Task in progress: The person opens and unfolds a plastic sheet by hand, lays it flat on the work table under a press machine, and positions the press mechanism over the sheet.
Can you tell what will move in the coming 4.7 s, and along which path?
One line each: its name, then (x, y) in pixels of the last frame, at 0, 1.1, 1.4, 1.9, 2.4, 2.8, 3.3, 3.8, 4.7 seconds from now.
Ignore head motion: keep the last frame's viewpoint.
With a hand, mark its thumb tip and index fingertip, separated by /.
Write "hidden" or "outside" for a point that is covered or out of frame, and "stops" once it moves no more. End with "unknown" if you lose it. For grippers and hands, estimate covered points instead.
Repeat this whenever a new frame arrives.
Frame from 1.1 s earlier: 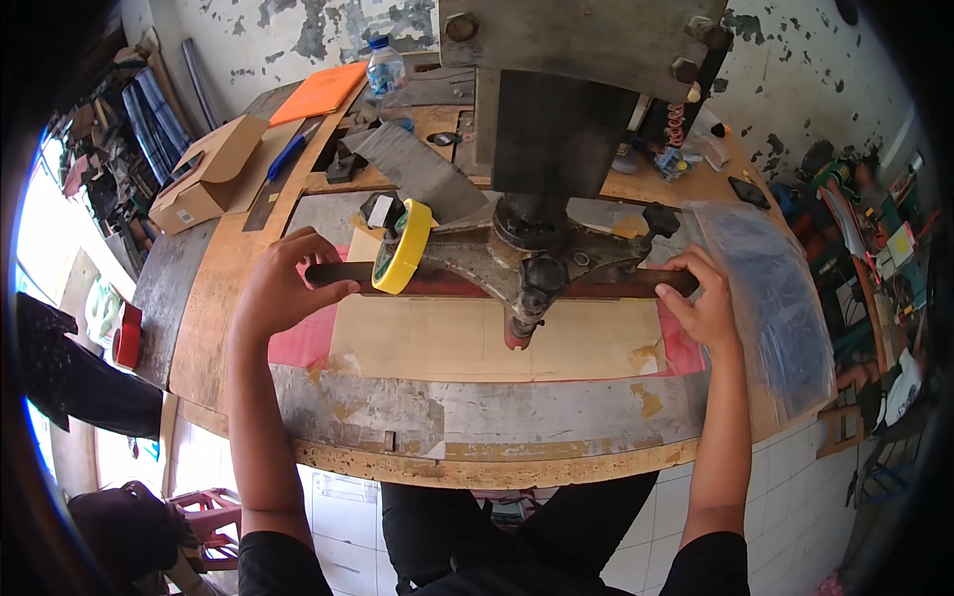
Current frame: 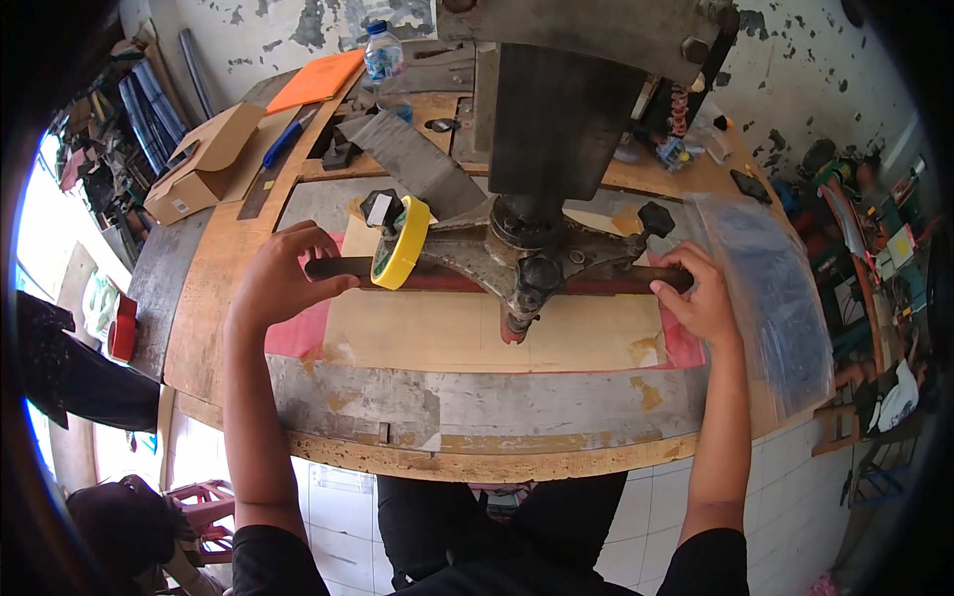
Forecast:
left hand: (348, 284)/(331, 260) (352, 286)/(329, 259) (352, 286)/(329, 259) (350, 283)/(328, 258) (351, 283)/(331, 255) (354, 284)/(334, 255) (357, 268)/(336, 254) (325, 211)/(334, 218) (345, 206)/(356, 201)

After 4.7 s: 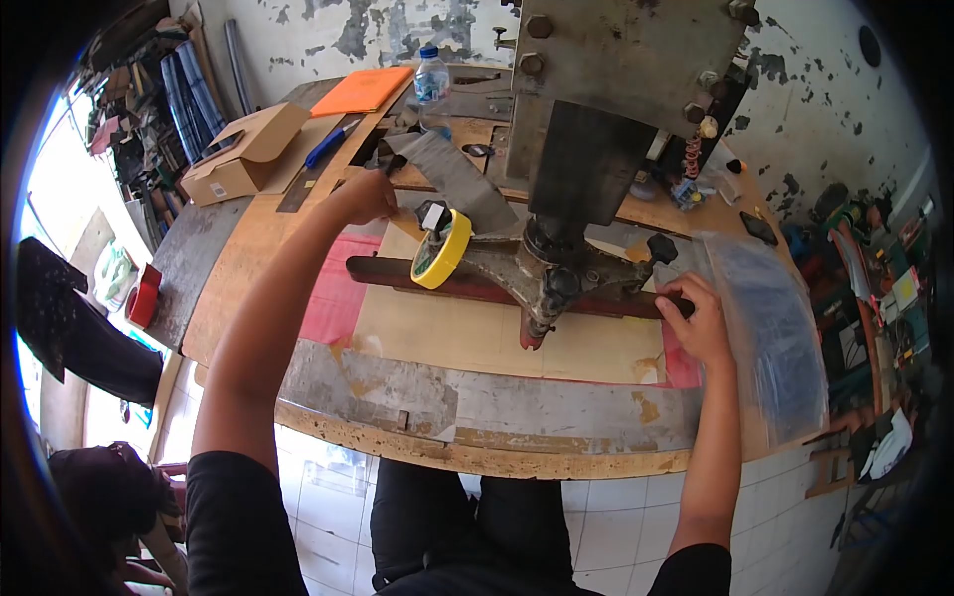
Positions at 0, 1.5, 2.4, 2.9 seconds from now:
left hand: (383, 213)/(393, 210) (384, 246)/(384, 244) stops
right hand: (661, 301)/(668, 296) (637, 246)/(633, 241) (632, 248)/(629, 243) (632, 244)/(629, 231)

